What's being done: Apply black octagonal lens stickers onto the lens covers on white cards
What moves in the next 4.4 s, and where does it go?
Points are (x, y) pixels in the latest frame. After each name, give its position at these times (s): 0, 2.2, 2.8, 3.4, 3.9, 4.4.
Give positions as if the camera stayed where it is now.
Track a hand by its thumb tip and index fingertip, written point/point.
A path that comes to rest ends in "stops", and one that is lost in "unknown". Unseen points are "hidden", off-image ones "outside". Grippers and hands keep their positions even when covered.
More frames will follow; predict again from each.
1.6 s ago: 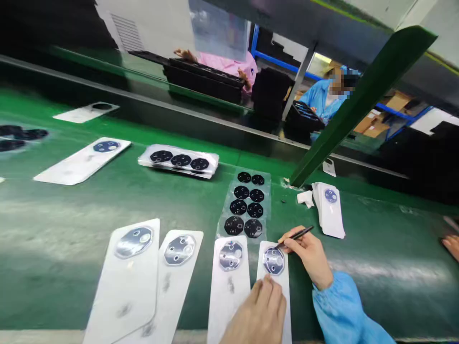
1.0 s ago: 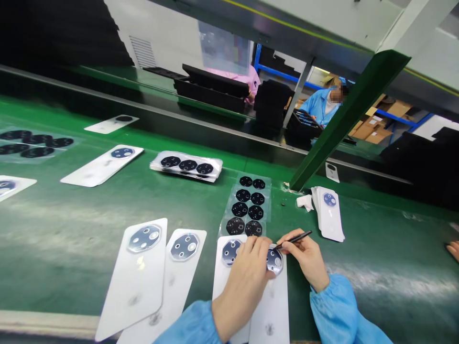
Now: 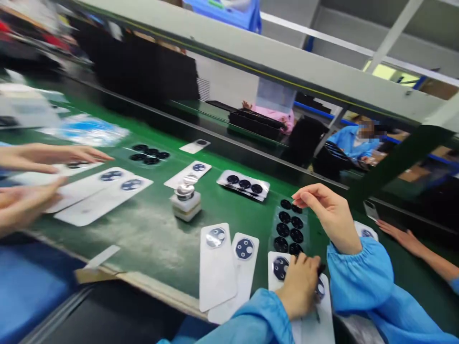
black tweezers: hidden (209, 179) (346, 228) (339, 267) (334, 261) (332, 259)
right hand: (304, 195)/(299, 199) (197, 177)/(209, 181) (342, 226)/(340, 225) (337, 266)/(337, 265) (333, 258)/(332, 258) (329, 256)/(329, 256)

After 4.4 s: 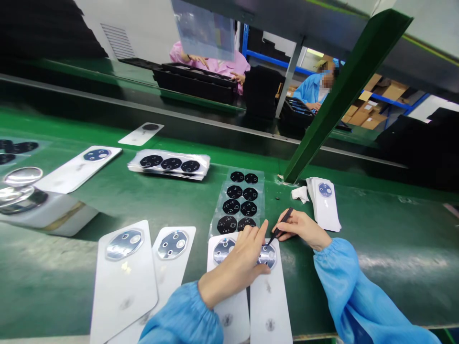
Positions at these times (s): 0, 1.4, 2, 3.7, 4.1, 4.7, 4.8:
black tweezers: (280, 226) (283, 228) (281, 230) (117, 136) (294, 229) (283, 232) (282, 231)
right hand: (276, 225)/(279, 224) (281, 229)/(284, 225) (282, 234)/(286, 229) (131, 136)/(160, 145) (293, 225)/(295, 223) (280, 233)/(283, 231) (278, 231)/(281, 230)

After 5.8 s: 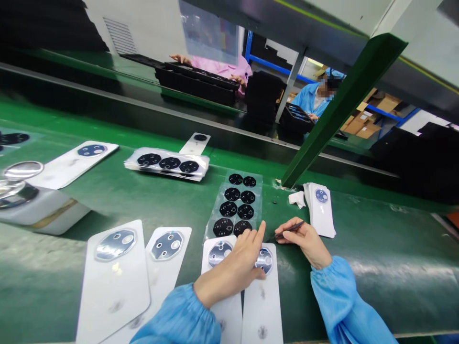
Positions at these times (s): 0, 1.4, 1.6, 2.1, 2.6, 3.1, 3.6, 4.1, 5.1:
right hand: (283, 233)/(285, 230) (271, 242)/(267, 248) (269, 250)/(264, 251) (265, 247)/(264, 253) (267, 247)/(266, 253) (270, 253)/(267, 254) (270, 252)/(268, 258) (271, 250)/(267, 252) (266, 248)/(267, 251)

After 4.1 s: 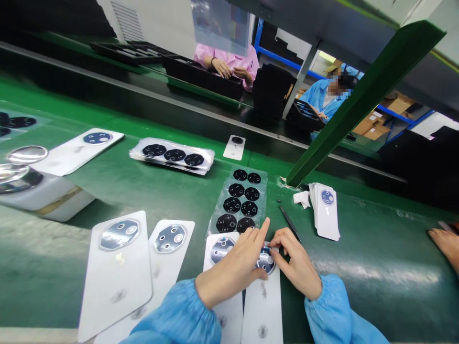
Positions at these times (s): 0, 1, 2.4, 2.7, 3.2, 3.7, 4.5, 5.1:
left hand: (263, 274)/(273, 217) (255, 274)/(268, 223) (256, 272)/(268, 225) (256, 270)/(266, 224) (256, 272)/(265, 222) (250, 274)/(264, 237) (253, 273)/(263, 244) (259, 272)/(264, 259)
right hand: (274, 250)/(270, 251) (269, 247)/(270, 250) (271, 254)/(266, 254) (270, 251)/(266, 258) (270, 251)/(264, 257) (267, 254)/(263, 256) (270, 251)/(268, 259) (281, 239)/(278, 236)

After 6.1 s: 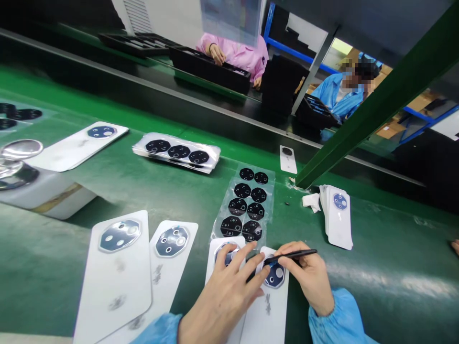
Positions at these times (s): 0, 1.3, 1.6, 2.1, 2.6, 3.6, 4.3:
black tweezers: (290, 255) (290, 254) (316, 246) (281, 281) stops
right hand: (281, 258)/(282, 257) (280, 255)/(279, 257) (303, 246)/(297, 249) (279, 264)/(268, 266) (277, 263)/(268, 267) (279, 263)/(268, 266) (280, 263)/(267, 263)

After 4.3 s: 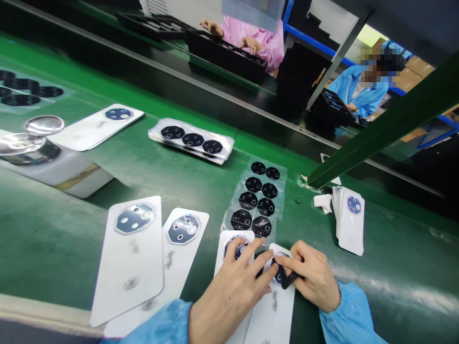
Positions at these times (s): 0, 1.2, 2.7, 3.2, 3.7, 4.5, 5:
black tweezers: (290, 278) (298, 285) (303, 264) (289, 256) (285, 255) (284, 256) (285, 252)
white card with lens cover: (274, 301) (275, 305) (276, 307) (275, 309) (275, 309) (276, 310) (279, 312)
left hand: (274, 284)/(278, 265) (275, 279)/(281, 264) (268, 276)/(283, 268) (269, 274)/(283, 267) (275, 280)/(276, 272) (276, 282)/(279, 272) (280, 281)/(284, 269)
right hand: (289, 261)/(276, 260) (300, 270)/(284, 262) (299, 261)/(286, 255) (285, 261)/(281, 260) (285, 260)/(280, 260) (289, 260)/(276, 261) (290, 256)/(277, 260)

